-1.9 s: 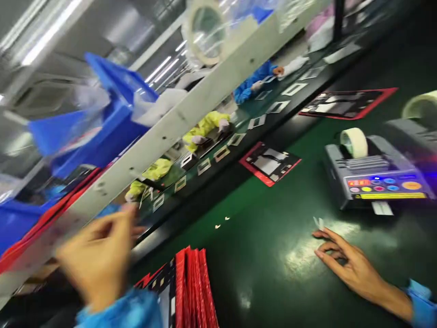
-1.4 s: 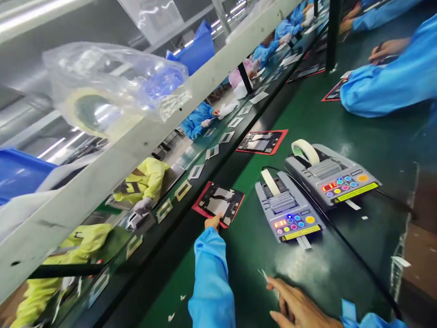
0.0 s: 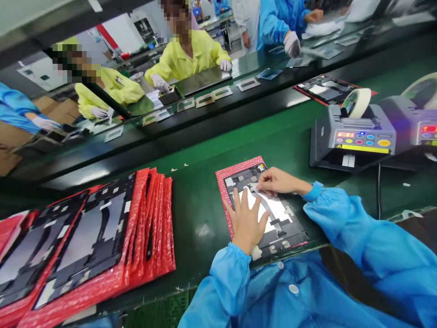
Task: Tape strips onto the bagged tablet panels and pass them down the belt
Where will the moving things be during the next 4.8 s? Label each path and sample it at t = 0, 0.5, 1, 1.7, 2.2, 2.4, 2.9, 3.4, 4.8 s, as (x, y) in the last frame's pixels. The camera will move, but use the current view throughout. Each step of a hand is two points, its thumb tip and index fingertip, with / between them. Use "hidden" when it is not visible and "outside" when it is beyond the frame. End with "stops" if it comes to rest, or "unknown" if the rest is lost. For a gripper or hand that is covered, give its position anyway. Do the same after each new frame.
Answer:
small white tape strip: hidden hidden hidden (273, 213) (280, 207) (278, 203) (280, 200) (280, 198) (279, 191)
left hand: (271, 212)/(263, 197) (265, 206)/(258, 194) (265, 207)/(260, 194) (270, 216)/(272, 216) (279, 208)/(281, 213) (276, 201)/(277, 206) (280, 200)/(282, 205) (279, 199)/(281, 203) (283, 210)/(283, 205)
right hand: (257, 187)/(263, 191) (251, 189)/(258, 190) (254, 183)/(259, 189) (280, 212)/(285, 215) (287, 206)/(286, 207) (282, 199)/(282, 200) (281, 198)/(281, 202) (282, 197)/(283, 202) (278, 190)/(283, 194)

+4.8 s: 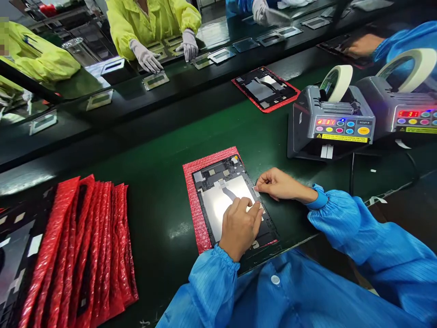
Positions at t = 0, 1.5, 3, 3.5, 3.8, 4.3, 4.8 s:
tablet panel on red bubble bag: (265, 89) (265, 89) (241, 181) (227, 213) (230, 214) (233, 209) (233, 209)
small white tape strip: hidden hidden (331, 152) (331, 152) (328, 154) (222, 181) (219, 177)
left hand: (261, 212)/(261, 205) (258, 195)/(252, 200) (208, 182)/(202, 177) (203, 219)/(188, 207) (212, 223)/(207, 208) (233, 203)/(228, 186) (234, 203)/(229, 186)
right hand: (255, 190)/(261, 193) (259, 185)/(261, 190) (276, 168)/(263, 177) (328, 174)/(317, 177) (337, 159)/(332, 164) (225, 183)/(235, 184) (222, 181)/(228, 182)

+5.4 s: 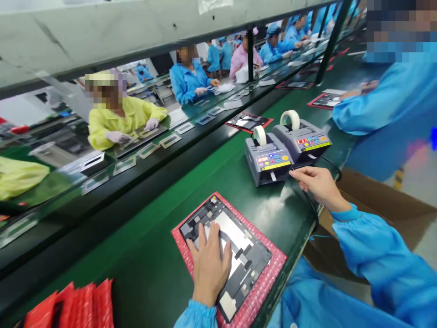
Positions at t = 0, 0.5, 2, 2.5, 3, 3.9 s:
small white tape strip: (273, 177) (274, 182) hidden (239, 217) stops
right hand: (291, 174)/(293, 177) (273, 182)/(282, 187) unknown

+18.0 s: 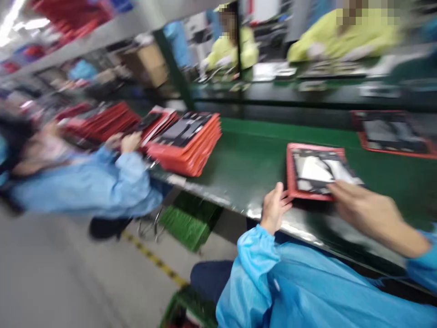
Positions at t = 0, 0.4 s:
tablet panel on red bubble bag: (320, 171) (352, 184)
left hand: (282, 185)/(291, 185) (333, 193)/(320, 185)

